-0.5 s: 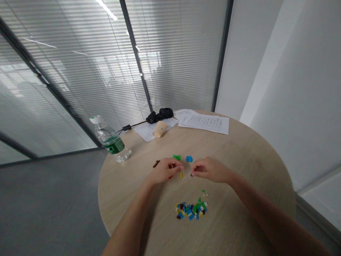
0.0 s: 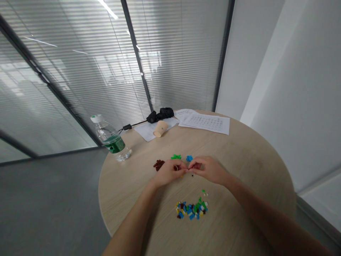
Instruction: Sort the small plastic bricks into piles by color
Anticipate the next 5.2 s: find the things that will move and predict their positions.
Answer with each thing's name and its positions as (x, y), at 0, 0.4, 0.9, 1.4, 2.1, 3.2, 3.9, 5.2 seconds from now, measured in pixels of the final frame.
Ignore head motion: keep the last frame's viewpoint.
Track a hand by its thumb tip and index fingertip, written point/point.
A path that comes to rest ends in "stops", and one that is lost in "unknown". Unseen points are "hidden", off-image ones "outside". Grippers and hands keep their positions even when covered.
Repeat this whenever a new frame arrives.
brown brick: (189, 169) (157, 163) (159, 161) hidden hidden hidden hidden hidden
green brick: (204, 191) (204, 191) (204, 191) (203, 190) (193, 172) (174, 160) hidden hidden
green brick: hidden hidden hidden hidden (200, 201) (200, 201) (200, 201) (194, 189)
left hand: (188, 171)/(186, 174) (155, 161)/(154, 163) (157, 162)/(155, 164) (162, 157)/(160, 160) (179, 167)/(180, 168) (172, 161)/(172, 161) (171, 160)/(172, 160) (175, 159)/(175, 161)
right hand: (189, 170)/(189, 171) (192, 166)/(190, 166) (195, 177)/(194, 178) (207, 191)/(201, 193) (194, 173)/(195, 175) (191, 168)/(189, 169) (192, 177)/(191, 178) (195, 190)/(195, 191)

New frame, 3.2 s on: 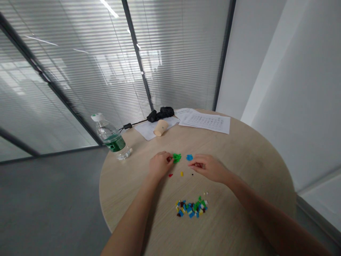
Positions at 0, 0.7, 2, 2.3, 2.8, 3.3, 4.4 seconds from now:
green brick: (200, 200) (200, 200) (194, 188) (191, 166) (189, 165) (175, 156) hidden
left hand: (172, 160)/(172, 160) (171, 159)/(172, 159) (175, 158)/(175, 160) (190, 168)/(189, 172) (191, 166)/(190, 170) (173, 156)/(175, 157) (174, 156)/(175, 157)
right hand: (191, 167)/(189, 168) (192, 176)/(191, 177) (195, 189)/(195, 190) (192, 164)/(192, 166) (190, 164)/(190, 167) (191, 166)/(188, 168) (202, 196)/(198, 198)

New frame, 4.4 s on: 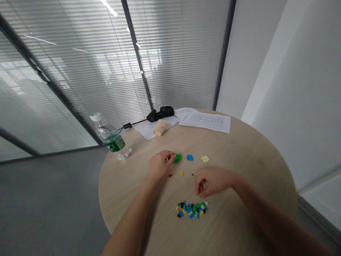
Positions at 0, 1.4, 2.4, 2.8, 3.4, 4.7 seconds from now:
tiny green brick: (200, 196) (189, 163) (174, 156) hidden hidden hidden
blue brick: hidden hidden (185, 202) (185, 202) (183, 202) (187, 158)
left hand: (174, 156)/(175, 157) (187, 162)/(187, 164) (173, 155)/(173, 156) (171, 152)/(171, 153) (171, 152)/(171, 154) (186, 159)/(185, 160)
right hand: (202, 197)/(199, 198) (189, 164)/(187, 166) (192, 169)/(190, 171) (186, 193)/(184, 194) (186, 200)/(182, 202) (196, 155)/(195, 156)

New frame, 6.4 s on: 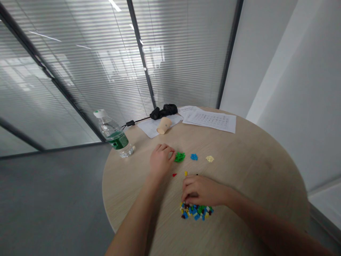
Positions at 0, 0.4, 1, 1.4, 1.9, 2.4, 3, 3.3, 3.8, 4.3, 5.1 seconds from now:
tiny cream brick: hidden (184, 202) (194, 167) (194, 166) (208, 155) (211, 156) (210, 157) hidden hidden hidden hidden
tiny cream brick: (210, 194) (210, 194) (210, 194) (210, 194) (210, 194) (210, 194) (210, 194) (210, 194) (210, 194) (208, 190) (210, 156)
left hand: (175, 152)/(175, 154) (173, 151)/(174, 153) (180, 156)/(181, 157) (191, 167)/(193, 169) (183, 165)/(185, 166) (181, 164)/(183, 166) (181, 165)/(183, 166) (182, 165)/(184, 167) (183, 165)/(183, 167) (182, 165)/(183, 167) (198, 179)/(200, 178)
right hand: (185, 205)/(182, 204) (185, 204)/(184, 204) (194, 168)/(194, 170) (194, 166)/(195, 168) (208, 154)/(208, 157) (213, 157)/(212, 158) (214, 157)/(212, 158) (213, 155)/(212, 156) (213, 195)/(211, 193) (209, 188)/(208, 191) (211, 157)/(211, 158)

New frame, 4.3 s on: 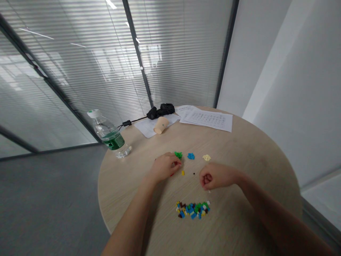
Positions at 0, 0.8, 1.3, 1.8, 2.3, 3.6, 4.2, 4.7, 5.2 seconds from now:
tiny cream brick: (205, 188) (207, 155) (206, 155) hidden hidden hidden hidden hidden hidden
tiny cream brick: (209, 191) (209, 191) (209, 192) (195, 162) (194, 160) hidden hidden hidden hidden
white brick: (208, 203) (208, 203) (208, 203) (208, 203) (208, 203) (208, 203) (209, 201) (194, 164) (204, 170)
left hand: (179, 165)/(180, 167) (195, 178)/(196, 178) (211, 195)/(211, 193) (195, 165)/(195, 166) (192, 160)/(194, 159) (210, 202)/(213, 206) (211, 202)/(211, 204) (194, 163)/(194, 163) (196, 167)/(196, 165)
right hand: (206, 187)/(204, 189) (208, 156)/(208, 157) (207, 155)/(207, 156) (197, 158)/(196, 162) (194, 161)/(194, 165) (203, 169)/(204, 169) (204, 171)/(203, 172) (194, 166)/(193, 169) (200, 163)/(199, 163)

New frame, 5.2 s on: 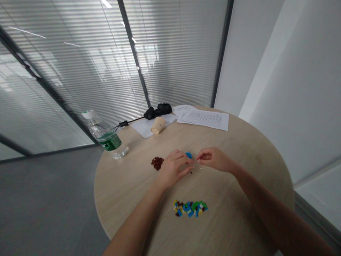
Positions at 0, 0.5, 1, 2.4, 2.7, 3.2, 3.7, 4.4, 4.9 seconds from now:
green brick: hidden hidden hidden (201, 203) (201, 203) (201, 202) (200, 199) (186, 167) (172, 156)
left hand: (193, 167)/(194, 164) (192, 170)/(193, 169) (192, 171)/(193, 171) (193, 184)/(198, 185) (198, 197)/(200, 199) (199, 200)/(202, 204) (196, 198)/(197, 200) (182, 167)/(183, 169) (170, 155)/(170, 156)
right hand: (198, 162)/(197, 163) (207, 168)/(205, 170) (204, 168)/(205, 171) (204, 170)/(201, 172) (200, 166)/(201, 167) (199, 165)/(201, 167) (199, 165)/(200, 168) (200, 163)/(201, 165) (199, 165)/(199, 168)

